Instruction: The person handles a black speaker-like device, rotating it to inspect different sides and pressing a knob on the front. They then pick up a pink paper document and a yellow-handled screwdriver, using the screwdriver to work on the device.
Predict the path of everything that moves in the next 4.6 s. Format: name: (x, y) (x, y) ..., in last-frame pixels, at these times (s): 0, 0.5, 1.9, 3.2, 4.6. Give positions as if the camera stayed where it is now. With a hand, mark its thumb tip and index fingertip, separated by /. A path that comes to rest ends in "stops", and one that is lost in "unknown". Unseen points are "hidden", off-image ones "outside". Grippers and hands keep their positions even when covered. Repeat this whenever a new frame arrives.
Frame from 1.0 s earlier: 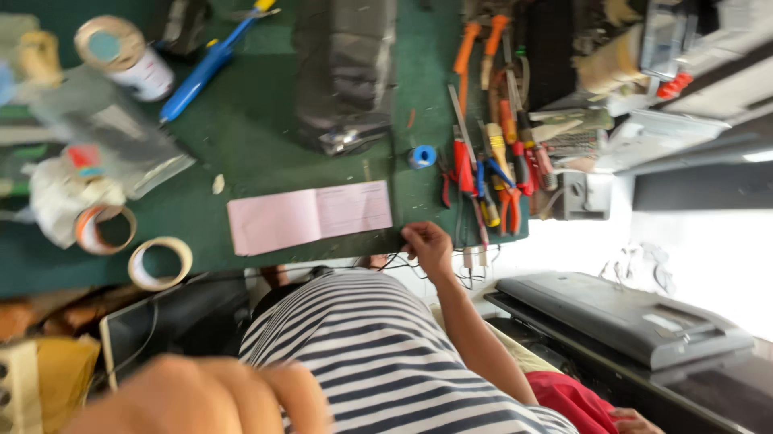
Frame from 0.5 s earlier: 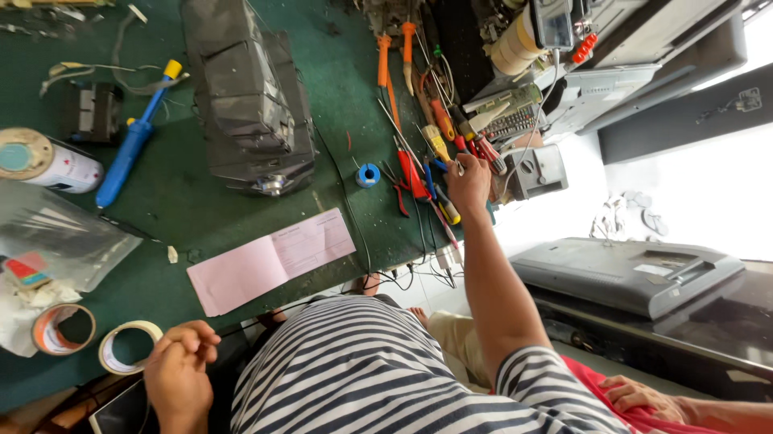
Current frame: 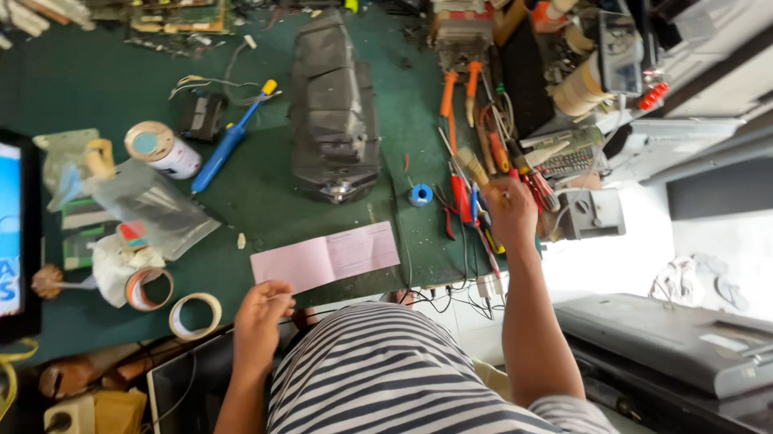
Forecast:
small yellow-handled brush: (479, 176) (348, 276) (408, 179) (422, 215) (441, 188)
left hand: (286, 305)/(287, 292) (316, 274)/(319, 262) (276, 282)/(281, 282) (320, 192)/(290, 170) (318, 180)/(290, 158)
right hand: (484, 203)/(488, 198) (360, 285)/(358, 267) (407, 173)/(408, 180) (409, 200)/(412, 196) (436, 193)/(439, 189)

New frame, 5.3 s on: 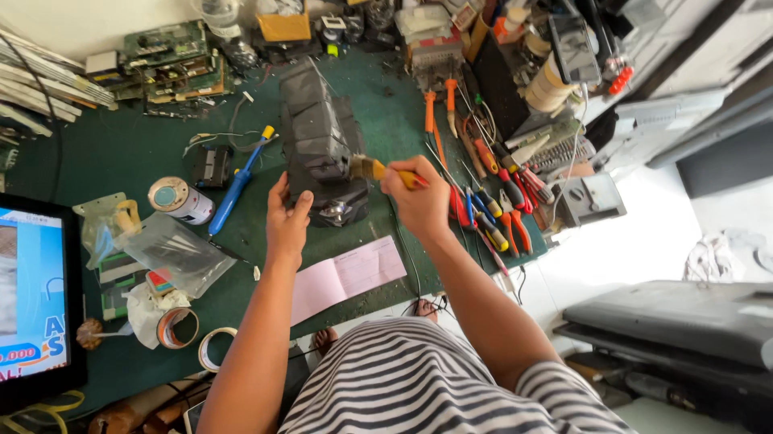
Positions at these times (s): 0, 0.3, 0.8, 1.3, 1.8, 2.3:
small yellow-handled brush: (384, 172) (383, 186) (355, 200) (362, 116) (366, 84) (446, 143)
left hand: (311, 195)/(287, 179) (311, 194)/(286, 179) (311, 194)/(289, 179) (315, 197)/(290, 182) (315, 200)/(289, 184) (321, 194)/(303, 171)
right hand: (392, 181)/(393, 174) (388, 181)/(388, 179) (361, 213)/(359, 206) (361, 127)/(362, 116) (370, 81)/(369, 71) (442, 154)/(438, 155)

